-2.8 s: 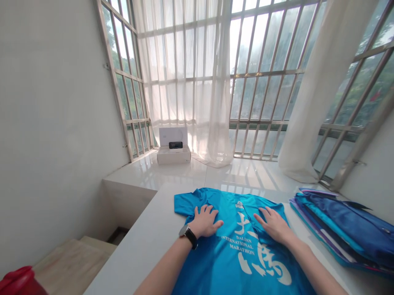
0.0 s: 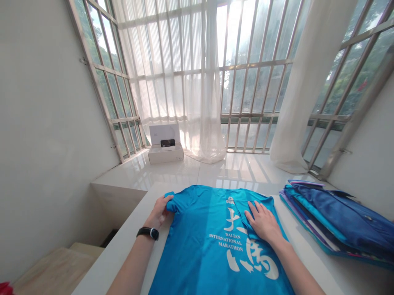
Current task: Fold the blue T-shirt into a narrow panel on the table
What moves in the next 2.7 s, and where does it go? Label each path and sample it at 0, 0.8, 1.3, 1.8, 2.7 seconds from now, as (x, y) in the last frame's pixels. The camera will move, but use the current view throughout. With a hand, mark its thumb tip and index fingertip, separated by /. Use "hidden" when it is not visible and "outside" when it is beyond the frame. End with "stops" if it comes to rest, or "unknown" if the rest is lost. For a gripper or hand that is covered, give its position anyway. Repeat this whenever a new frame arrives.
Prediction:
left hand: (176, 194)/(172, 199) (196, 217)/(197, 201) (204, 225)/(198, 204) (197, 193)/(198, 190) (196, 188)/(197, 188)
right hand: (247, 211)/(249, 202) (247, 212)/(249, 202) (224, 197)/(224, 195) (213, 197)/(214, 199) (212, 195)/(212, 189)

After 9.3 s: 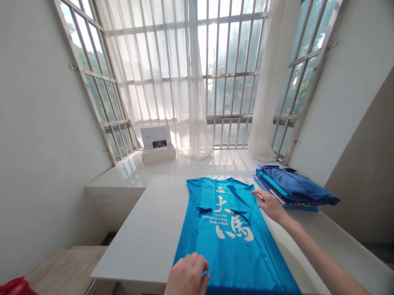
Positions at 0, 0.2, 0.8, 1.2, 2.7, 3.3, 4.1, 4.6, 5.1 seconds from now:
right hand: (257, 197)/(251, 196) (249, 186)/(242, 185) (248, 187)/(246, 188) (249, 184)/(247, 183) (228, 201)/(229, 192) stops

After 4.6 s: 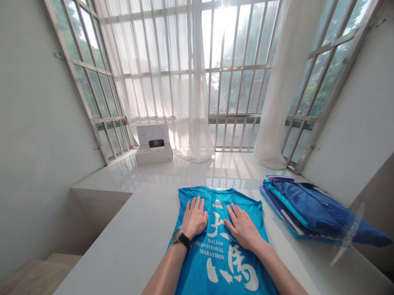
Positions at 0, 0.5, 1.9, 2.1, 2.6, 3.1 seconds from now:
blue marathon T-shirt: (215, 253) (215, 253) (215, 253) (215, 251) (215, 242) (215, 241)
right hand: (224, 220)/(227, 207) (224, 220)/(227, 207) (224, 219)/(225, 206) (223, 217)/(225, 204) (223, 212)/(224, 200) (223, 210)/(224, 199)

